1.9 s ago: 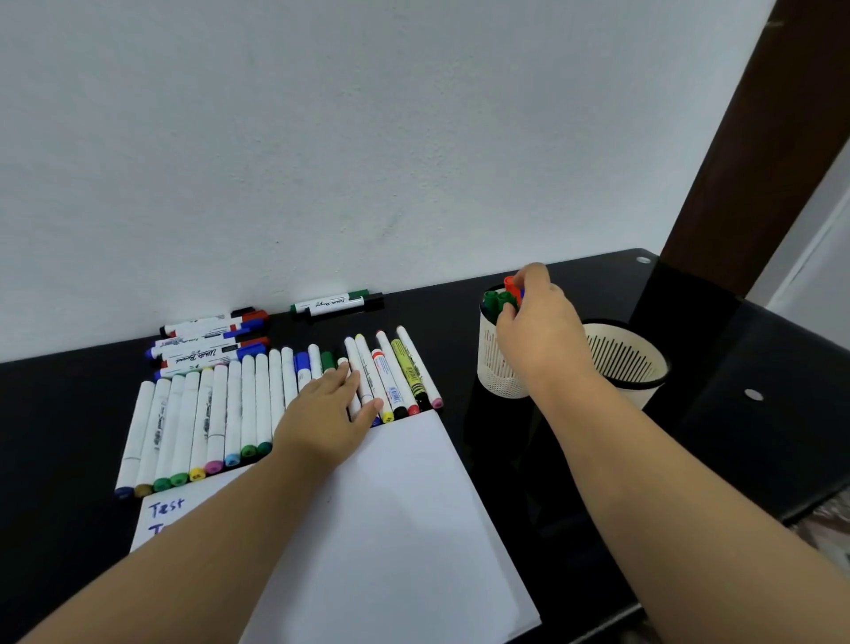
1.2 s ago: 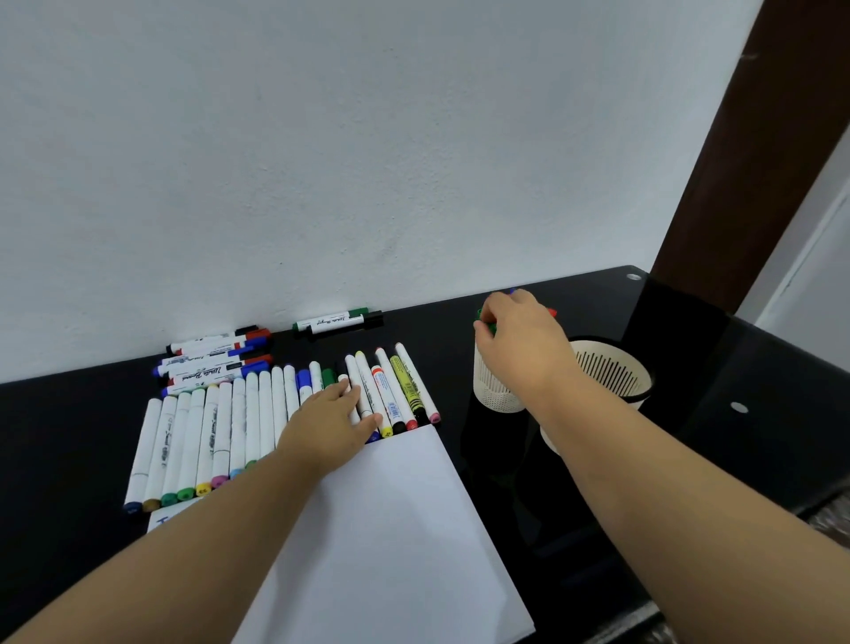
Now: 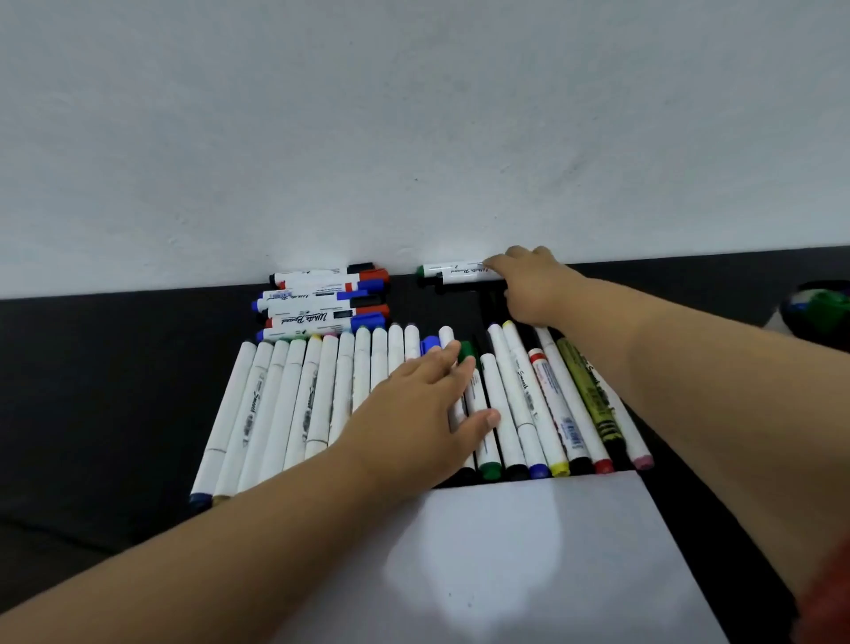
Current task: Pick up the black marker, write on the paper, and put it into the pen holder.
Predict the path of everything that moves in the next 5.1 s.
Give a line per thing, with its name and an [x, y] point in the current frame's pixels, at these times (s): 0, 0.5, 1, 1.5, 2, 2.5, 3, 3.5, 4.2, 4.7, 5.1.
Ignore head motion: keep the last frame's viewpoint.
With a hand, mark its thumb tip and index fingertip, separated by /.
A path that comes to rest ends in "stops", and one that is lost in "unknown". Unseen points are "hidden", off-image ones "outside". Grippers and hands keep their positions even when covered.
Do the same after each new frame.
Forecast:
black whiteboard marker: [474, 276] [481, 276] [532, 385] outside outside outside outside outside outside outside outside
black marker cap: hidden hidden [528, 473] outside outside outside outside outside outside outside outside
left hand: [497, 399]/[479, 332] [493, 402]/[477, 339] [547, 553]/[510, 465] outside outside outside outside outside outside outside outside
right hand: [517, 287]/[488, 258] [512, 279]/[499, 260] [521, 397]/[524, 398] outside outside outside outside outside outside outside outside

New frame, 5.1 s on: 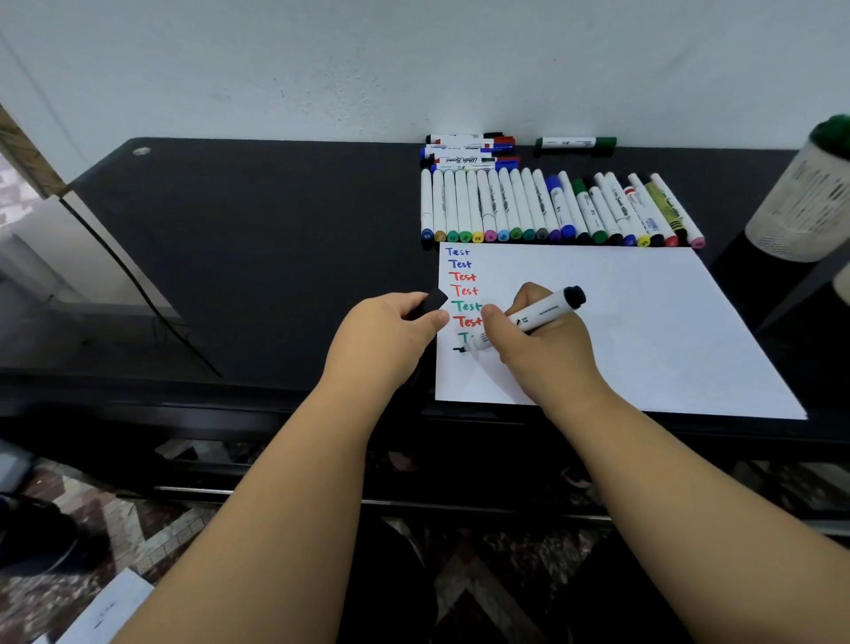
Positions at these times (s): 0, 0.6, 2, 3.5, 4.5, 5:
black whiteboard marker: [522, 320] [530, 319] [577, 288] [529, 287] [540, 265] [782, 168]
black marker cap: [429, 304] [428, 305] [457, 317] [467, 308] [500, 279] [802, 170]
left hand: [442, 301]/[431, 283] [444, 301]/[429, 283] [476, 323]/[475, 295] [471, 306]/[480, 289] [512, 276]/[519, 275] [694, 151]/[667, 162]
right hand: [487, 303]/[514, 328] [496, 303]/[525, 327] [545, 268]/[578, 286] [517, 274]/[512, 288] [567, 261]/[561, 226] [810, 145]/[804, 122]

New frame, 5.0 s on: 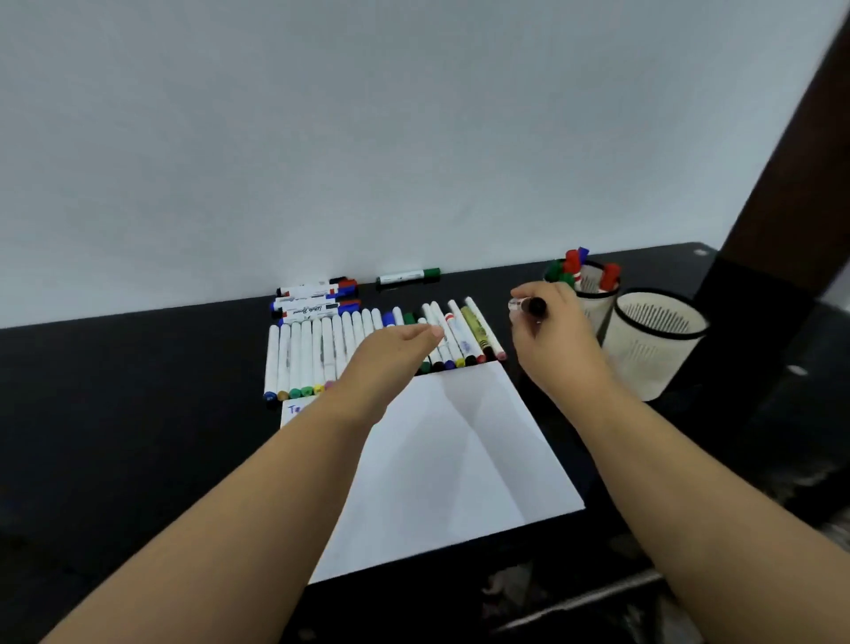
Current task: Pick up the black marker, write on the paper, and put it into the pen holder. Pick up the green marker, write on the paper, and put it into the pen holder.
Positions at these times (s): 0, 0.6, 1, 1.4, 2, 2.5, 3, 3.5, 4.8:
black whiteboard marker: [523, 307] [607, 256] [591, 265] [575, 265] hidden hidden [571, 284] stops
black marker cap: [535, 307] [626, 253] [598, 251] [574, 252] hidden hidden [570, 282] stops
white marker with green cap: [408, 276] [408, 276] [408, 276] [408, 276] [408, 276] [408, 276] [408, 276] [410, 284] [402, 384]
green marker cap: [432, 272] [432, 272] [432, 272] [432, 272] [432, 272] [432, 272] [432, 272] hidden [390, 423]
left hand: [441, 322]/[437, 321] [463, 339]/[438, 313] [463, 339]/[439, 314] [462, 340]/[439, 313] [463, 340]/[439, 313] [429, 335]/[413, 310] [403, 334]/[390, 309] [403, 332]/[393, 303] [396, 434]/[397, 430]
right hand: [515, 306]/[510, 289] [596, 249]/[599, 246] [580, 262]/[586, 267] [565, 255]/[576, 257] [565, 264]/[573, 263] [488, 266]/[498, 270] [429, 281]/[429, 271] [416, 283]/[400, 270] [402, 362]/[400, 381]

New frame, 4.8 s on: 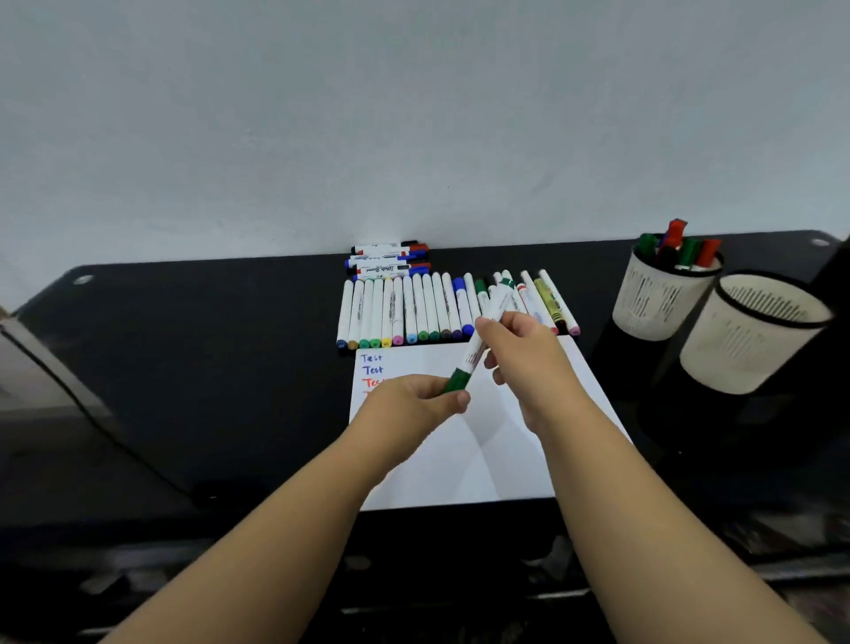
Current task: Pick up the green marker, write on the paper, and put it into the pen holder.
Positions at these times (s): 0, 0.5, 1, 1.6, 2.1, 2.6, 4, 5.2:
white marker with green cap: [478, 341] [443, 404] [429, 405] [402, 400] [423, 385] [440, 399] [420, 438] [428, 436]
green marker cap: [457, 381] [413, 430] [409, 430] [388, 431] [376, 441] [350, 425] stops
left hand: [469, 388]/[470, 385] [419, 439]/[419, 436] [406, 440]/[406, 441] [374, 445]/[376, 478] [365, 453]/[365, 490] [343, 433]/[348, 421] stops
right hand: [482, 319]/[478, 337] [426, 371]/[436, 403] [420, 381]/[422, 409] [392, 388]/[391, 412] [412, 377]/[408, 394] [404, 381]/[419, 409] [387, 424]/[408, 448] [404, 421]/[422, 445]

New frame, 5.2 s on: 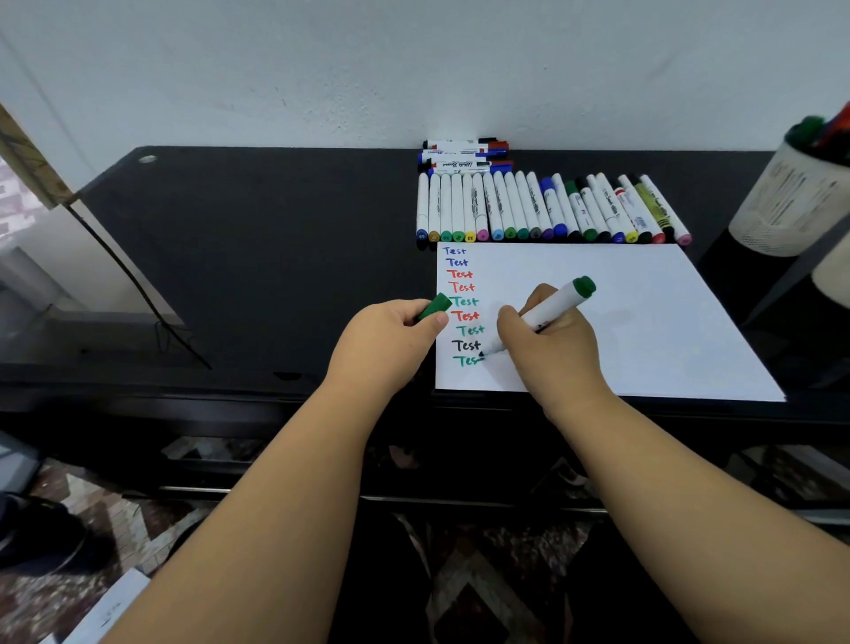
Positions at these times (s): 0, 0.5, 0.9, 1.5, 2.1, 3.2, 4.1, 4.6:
white marker with green cap: [538, 319] [582, 289] [551, 294] [564, 284] [557, 289] [605, 232] outside outside
green marker cap: [434, 308] [458, 319] [480, 322] [498, 308] [499, 308] [541, 263] outside outside
left hand: [441, 304]/[444, 297] [467, 322]/[464, 301] [486, 329]/[489, 302] [507, 314]/[515, 297] [509, 310]/[520, 288] [555, 264]/[565, 260] [650, 198]/[626, 181] [638, 215]/[613, 186]
right hand: [507, 304]/[532, 326] [544, 276]/[568, 294] [515, 272]/[545, 297] [526, 274]/[537, 290] [553, 272]/[559, 281] [620, 232]/[644, 153] outside outside

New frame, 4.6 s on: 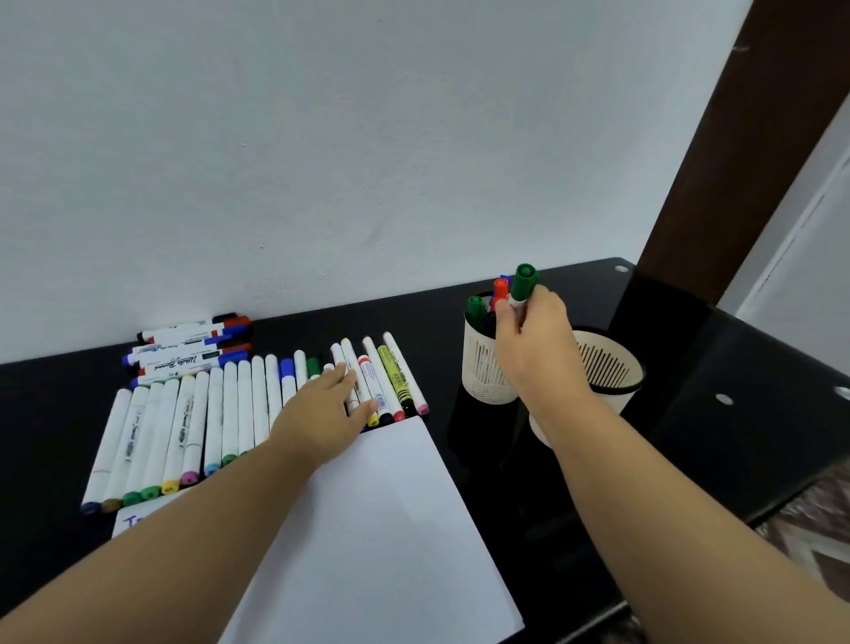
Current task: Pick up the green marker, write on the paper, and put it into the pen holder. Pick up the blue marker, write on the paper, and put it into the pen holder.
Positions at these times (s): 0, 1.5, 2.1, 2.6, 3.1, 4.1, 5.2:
white marker with green cap: [519, 299] hidden [524, 323] stops
green marker cap: [525, 280] hidden [527, 318] stops
white marker with blue cap: [189, 369] [189, 369] [189, 369] [189, 369] [181, 371] [215, 368] [223, 516]
left hand: [373, 395]/[350, 361] [360, 406]/[342, 369] [243, 404]/[231, 367] [220, 414]/[207, 375] [218, 415]/[208, 375] [210, 424]/[226, 413] [198, 588]/[207, 572]
right hand: [504, 296]/[508, 303] [468, 301]/[482, 315] [283, 333]/[303, 340] [235, 345]/[219, 340] [228, 351]/[228, 347] [260, 402]/[256, 406] [220, 509]/[220, 536]

